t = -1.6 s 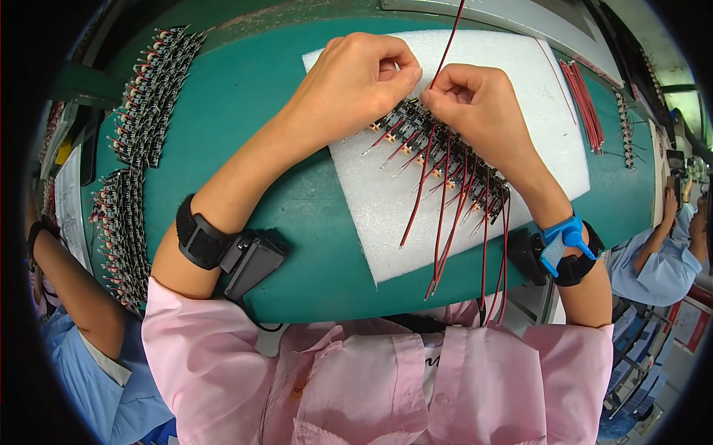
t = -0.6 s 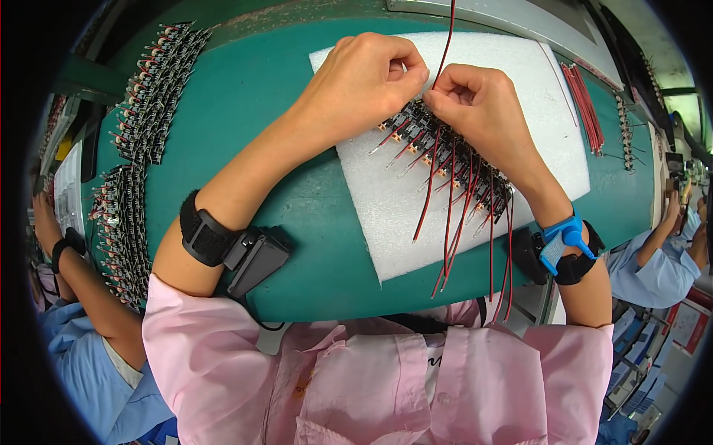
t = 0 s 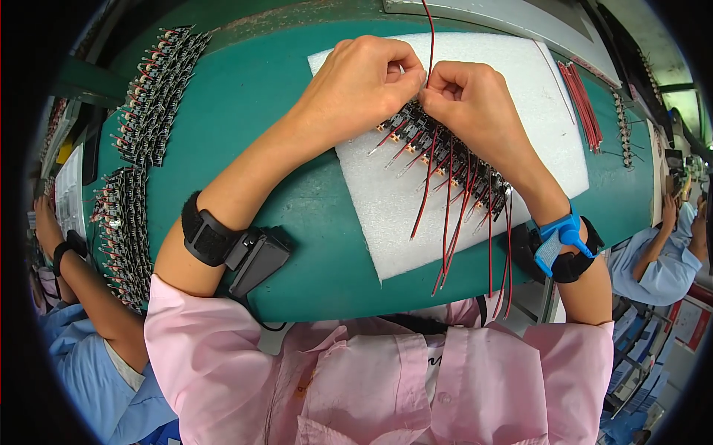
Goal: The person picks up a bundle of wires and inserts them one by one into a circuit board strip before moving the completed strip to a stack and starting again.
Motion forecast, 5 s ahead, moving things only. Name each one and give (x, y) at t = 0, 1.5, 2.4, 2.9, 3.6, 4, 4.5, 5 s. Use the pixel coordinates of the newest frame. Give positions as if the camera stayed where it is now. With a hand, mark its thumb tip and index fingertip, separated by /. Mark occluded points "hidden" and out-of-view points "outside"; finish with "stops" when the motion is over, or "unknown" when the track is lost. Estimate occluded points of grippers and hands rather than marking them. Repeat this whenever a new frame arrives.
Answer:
bundle of red wires: (583, 105) (583, 105) (583, 105) (583, 105) (583, 105) (600, 104) (605, 100) (651, 73)
single red wire: (432, 42) (452, 44) (449, 78) (371, 174) (369, 168) stops
left hand: (417, 77)/(408, 81) (413, 80)/(411, 81) (413, 81)/(412, 86) (414, 78)/(409, 85) (408, 70)/(397, 73) (403, 72)/(393, 75) (419, 77)/(408, 77) (446, 48)/(432, 44)
right hand: (427, 93)/(443, 102) (428, 97)/(444, 107) (434, 105)/(442, 105) (433, 116)/(432, 108) (555, 96)/(564, 98) (580, 98)/(589, 99) (581, 96)/(583, 97) (606, 54)/(599, 60)

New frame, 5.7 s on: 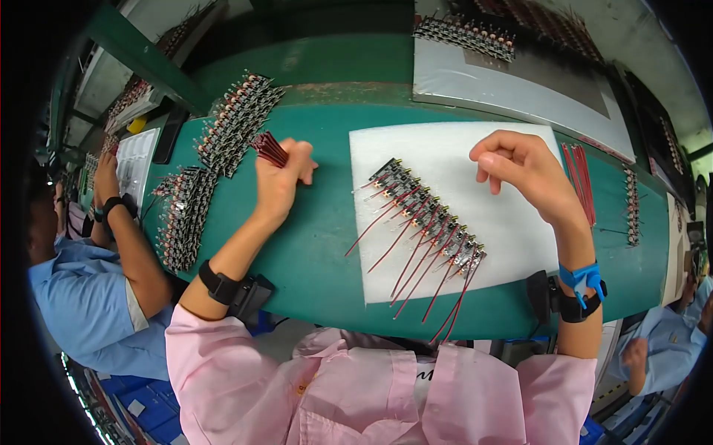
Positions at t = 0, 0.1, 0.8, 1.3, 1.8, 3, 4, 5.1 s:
bundle of red wires: (274, 152) (267, 134) (414, 92) (420, 98) (433, 101) (436, 101) (457, 113) (408, 77)
left hand: (299, 128)/(294, 163) (296, 122)/(294, 156) (434, 85)/(460, 110) (442, 103)/(450, 125) (452, 113)/(452, 136) (457, 118)/(448, 145) (444, 101)/(427, 80) (416, 68)/(412, 103)
right hand: (482, 159)/(477, 161) (479, 163)/(475, 167) (448, 138)/(454, 151) (453, 147)/(459, 160) (451, 156)/(459, 170) (453, 175)/(457, 187) (469, 142)/(473, 153) (483, 154)/(483, 167)

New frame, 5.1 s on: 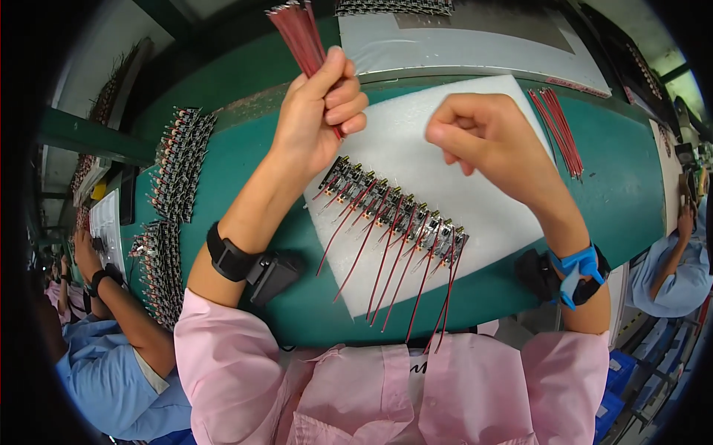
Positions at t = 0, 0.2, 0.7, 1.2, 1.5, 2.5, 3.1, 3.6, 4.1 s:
bundle of red wires: (314, 67) (345, 83) (356, 88) (361, 92) (390, 98) (382, 103) (334, 111) stops
single red wire: hidden hidden hidden (387, 72) (460, 60) (433, 78) (364, 103) (365, 106) (376, 110)
left hand: (328, 51)/(334, 92) (365, 61)/(398, 83) (384, 64)/(422, 80) (391, 69)/(423, 84) (419, 107)/(422, 126) (397, 143)/(383, 151) (361, 136)/(352, 145) stops
right hand: (433, 129)/(437, 143) (399, 120)/(406, 126) (401, 114)/(411, 122) (409, 110)/(416, 118) (451, 99)/(455, 115) (409, 136)/(411, 138) (380, 161)/(388, 167) (381, 161)/(390, 166) (385, 161)/(394, 165)

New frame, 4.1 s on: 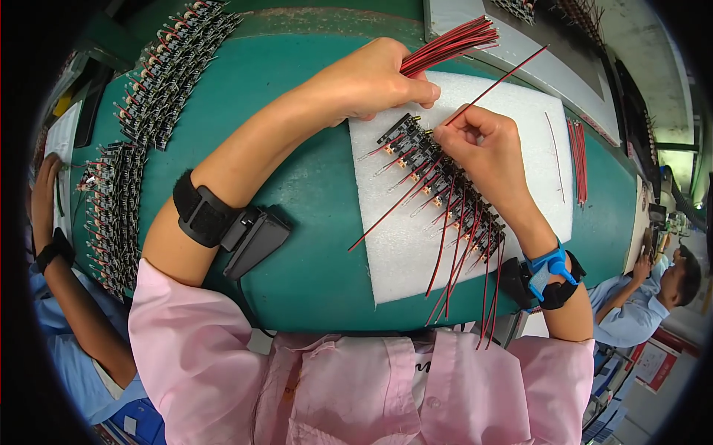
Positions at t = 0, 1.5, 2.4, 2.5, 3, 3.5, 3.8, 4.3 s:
bundle of red wires: (418, 61) (416, 53) (424, 20) (416, 17) (419, 22) (416, 34) (432, 60) (443, 73)
single red wire: (492, 86) (459, 142) (454, 211) stops
single red wire: hidden hidden (500, 32) (500, 40) (466, 57) (477, 36) (472, 59) (519, 51)
left hand: (440, 97)/(417, 102) (443, 82)/(421, 93) (459, 17)/(479, 49) (453, 15)/(472, 44) (456, 26)/(470, 55) (450, 56)/(434, 72) (445, 84)/(432, 94) (441, 92)/(430, 92)
right hand: (439, 133)/(447, 140) (445, 143)/(447, 135) (469, 79)/(474, 100) (470, 74)/(471, 96) (470, 64)/(467, 80) (460, 70)/(457, 80) (461, 69)/(461, 80) (461, 89)/(454, 85)

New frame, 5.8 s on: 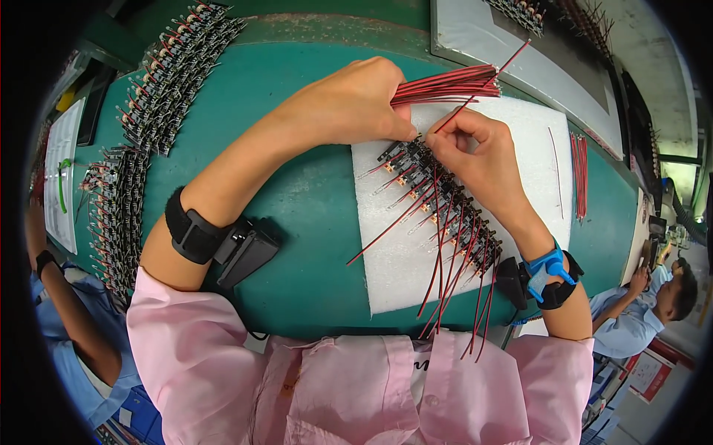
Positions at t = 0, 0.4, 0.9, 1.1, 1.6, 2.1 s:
bundle of red wires: (418, 90) (416, 92) (418, 91) (419, 91) (416, 90) (376, 42)

